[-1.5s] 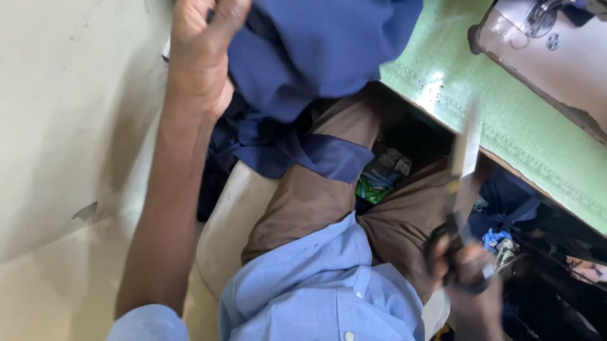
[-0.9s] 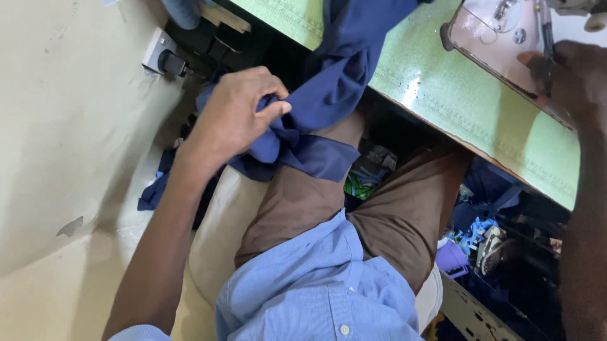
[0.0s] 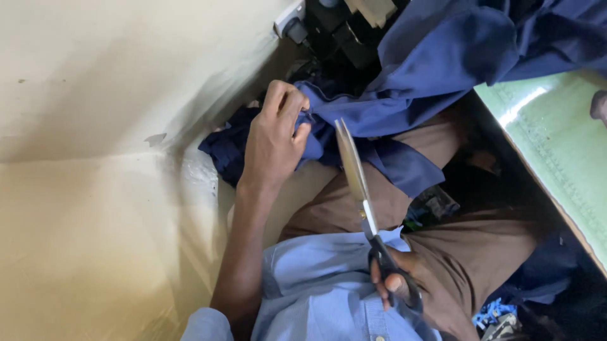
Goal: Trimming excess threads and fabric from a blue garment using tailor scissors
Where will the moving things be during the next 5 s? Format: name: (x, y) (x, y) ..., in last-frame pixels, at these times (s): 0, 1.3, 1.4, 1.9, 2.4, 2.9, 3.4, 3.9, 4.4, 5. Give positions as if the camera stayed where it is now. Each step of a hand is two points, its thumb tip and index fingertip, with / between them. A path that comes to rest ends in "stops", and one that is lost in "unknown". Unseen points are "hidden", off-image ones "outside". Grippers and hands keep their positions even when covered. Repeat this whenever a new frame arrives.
tailor scissors with black handles: (367, 213) (404, 212) (413, 218) (405, 233) (399, 224) (401, 225) (450, 234) (373, 220) (375, 198) (406, 224)
navy blue garment: (441, 66) (416, 78) (427, 86) (445, 86) (440, 80) (441, 78) (452, 85) (442, 88) (427, 84) (434, 88)
left hand: (297, 127)/(304, 111) (319, 129)/(314, 114) (341, 145)/(336, 136) (378, 125)/(374, 125) (370, 116)/(359, 141) (366, 110)/(362, 118) (394, 140)/(393, 138) (320, 125)/(319, 120) (303, 102)/(309, 119) (330, 128)/(326, 118)
right hand: (394, 279)/(376, 287) (424, 277)/(428, 283) (425, 278)/(429, 297) (422, 299)/(395, 300) (427, 290)/(398, 304) (408, 287)/(405, 305) (448, 294)/(433, 317) (397, 281)/(381, 292) (394, 268)/(394, 263) (423, 289)/(422, 300)

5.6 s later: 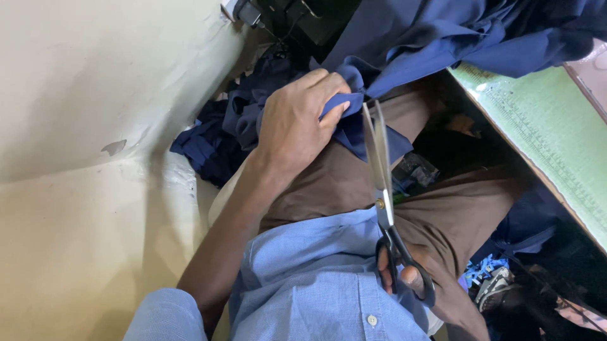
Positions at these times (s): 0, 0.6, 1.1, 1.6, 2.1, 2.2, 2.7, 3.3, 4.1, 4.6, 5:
tailor scissors with black handles: (384, 205) (374, 199) (379, 209) (410, 212) (346, 185) (349, 180) (360, 178) (397, 191) (373, 199) (373, 201) (369, 205)
navy blue garment: (427, 43) (411, 44) (412, 36) (416, 53) (389, 38) (389, 34) (390, 23) (422, 44) (412, 53) (412, 57) (408, 56)
left hand: (346, 105)/(341, 101) (329, 98)/(327, 117) (322, 89)/(320, 90) (352, 102)/(352, 105) (254, 86)/(270, 85) (252, 89)/(271, 92) (250, 85)/(263, 103) (337, 99)/(329, 96) (332, 90)/(327, 110) (336, 95)/(331, 112) (331, 95)/(324, 106)
right hand: (406, 266)/(379, 274) (396, 268)/(380, 273) (396, 270)/(396, 289) (424, 280)/(408, 288) (372, 251)/(367, 250) (373, 245)/(372, 244) (381, 247)/(401, 252) (415, 259)/(402, 267) (410, 270)/(382, 279) (392, 272)/(386, 281) (385, 269)/(382, 290)

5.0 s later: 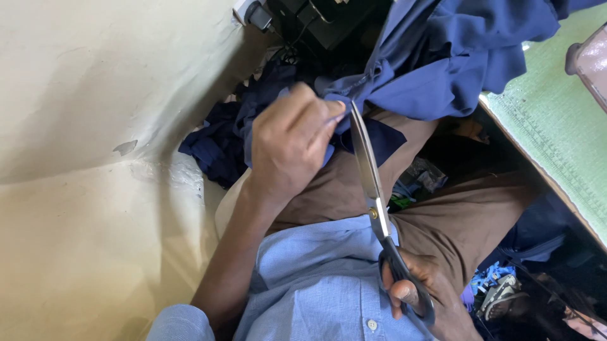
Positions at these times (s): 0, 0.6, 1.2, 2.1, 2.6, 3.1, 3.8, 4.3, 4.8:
tailor scissors with black handles: (377, 212) (386, 220) (377, 207) (412, 213) (366, 208) (354, 190) (389, 203) (393, 214) (379, 208)
navy blue garment: (422, 66) (419, 73) (409, 73) (434, 64) (406, 70) (380, 60) (380, 60) (411, 63) (398, 64)
left hand: (344, 104)/(336, 114) (334, 99)/(343, 89) (332, 90)/(331, 111) (366, 112)/(364, 111) (291, 117)/(297, 106) (266, 95)/(277, 114) (274, 112)/(276, 108) (342, 128)/(336, 121) (346, 101)/(333, 124)
right hand: (393, 277)/(389, 298) (413, 292)/(389, 295) (396, 274)/(391, 289) (430, 282)/(416, 296) (386, 269)/(393, 284) (382, 263)/(378, 257) (414, 265)/(416, 279) (413, 277)/(402, 289) (408, 277)/(378, 280)

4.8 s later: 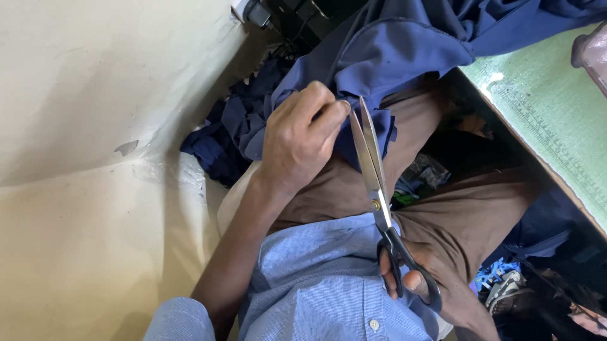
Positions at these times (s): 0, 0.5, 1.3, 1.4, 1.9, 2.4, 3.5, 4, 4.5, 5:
tailor scissors with black handles: (380, 205) (384, 207) (350, 237) (370, 226) (378, 201) (381, 189) (407, 212) (377, 209) (380, 207) (394, 220)
navy blue garment: (398, 57) (393, 57) (394, 57) (395, 57) (395, 55) (388, 49) (434, 71) (434, 78) (422, 73) (417, 74)
left hand: (346, 96)/(333, 120) (348, 102)/(343, 121) (337, 99)/(352, 95) (369, 111)/(353, 96) (296, 94)/(311, 111) (291, 96)/(303, 116) (338, 117)/(332, 120) (353, 104)/(338, 125) (343, 104)/(338, 119) (325, 90)/(337, 85)
right hand: (411, 275)/(381, 278) (394, 274)/(401, 291) (373, 302)/(397, 295) (389, 288)/(394, 295) (408, 276)/(392, 267) (404, 258)/(409, 256) (424, 279)/(413, 291) (400, 276)/(377, 280) (391, 271)/(397, 287) (418, 286)/(404, 294)

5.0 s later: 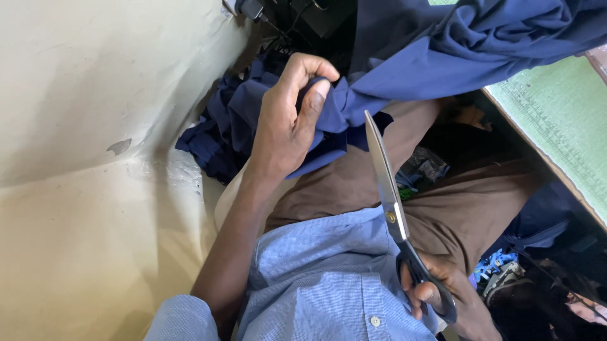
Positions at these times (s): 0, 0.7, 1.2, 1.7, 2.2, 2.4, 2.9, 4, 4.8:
tailor scissors with black handles: (395, 217) (365, 196) (360, 194) (343, 174) (348, 174) (349, 179) (349, 178) (368, 205) (355, 192)
navy blue garment: (417, 66) (405, 61) (401, 58) (371, 58) (358, 71) (362, 72) (366, 70) (426, 71) (406, 61)
left hand: (322, 85)/(334, 79) (293, 87)/(283, 88) (277, 84)/(268, 83) (251, 85)/(256, 108) (239, 89)/(253, 114) (248, 93)/(255, 111) (251, 90)/(259, 110) (314, 102)/(312, 102) (295, 90)/(296, 116)
right hand: (419, 283)/(405, 291) (397, 268)/(390, 267) (380, 262)/(376, 264) (373, 246)/(372, 244) (372, 251)/(382, 241) (369, 247)/(388, 251) (369, 244)/(386, 251) (398, 269)/(374, 276) (379, 268)/(370, 269)

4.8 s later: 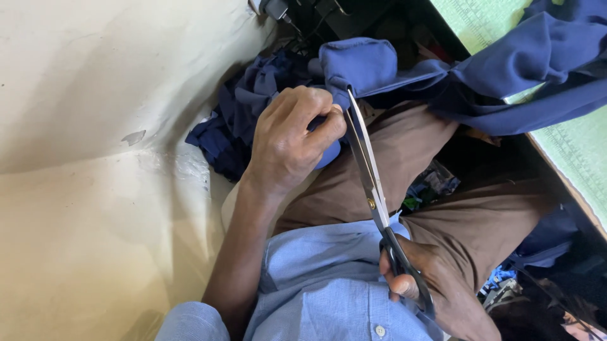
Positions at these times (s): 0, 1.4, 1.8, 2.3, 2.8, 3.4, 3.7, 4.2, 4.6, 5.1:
tailor scissors with black handles: (377, 203) (394, 206) (379, 194) (385, 190) (399, 210) (424, 212) (408, 220) (398, 213) (396, 213) (410, 226)
navy blue garment: (446, 78) (445, 82) (436, 79) (432, 82) (435, 88) (464, 105) (469, 100) (464, 98) stops
left hand: (328, 97)/(327, 124) (368, 113)/(357, 95) (312, 92)/(317, 113) (306, 94)/(310, 119) (318, 106)/(316, 106) (375, 122)/(388, 122) (386, 112)/(382, 110) (375, 107)/(363, 131) (371, 109)/(367, 126) (361, 107)/(354, 99)
right hand: (401, 282)/(385, 280) (409, 271)/(408, 289) (407, 265)/(398, 263) (408, 264)/(413, 262) (428, 275)/(427, 287) (437, 277)/(420, 286) (435, 294)/(395, 288) (434, 295)/(391, 297) (422, 295)/(395, 291) (435, 300)/(418, 302)

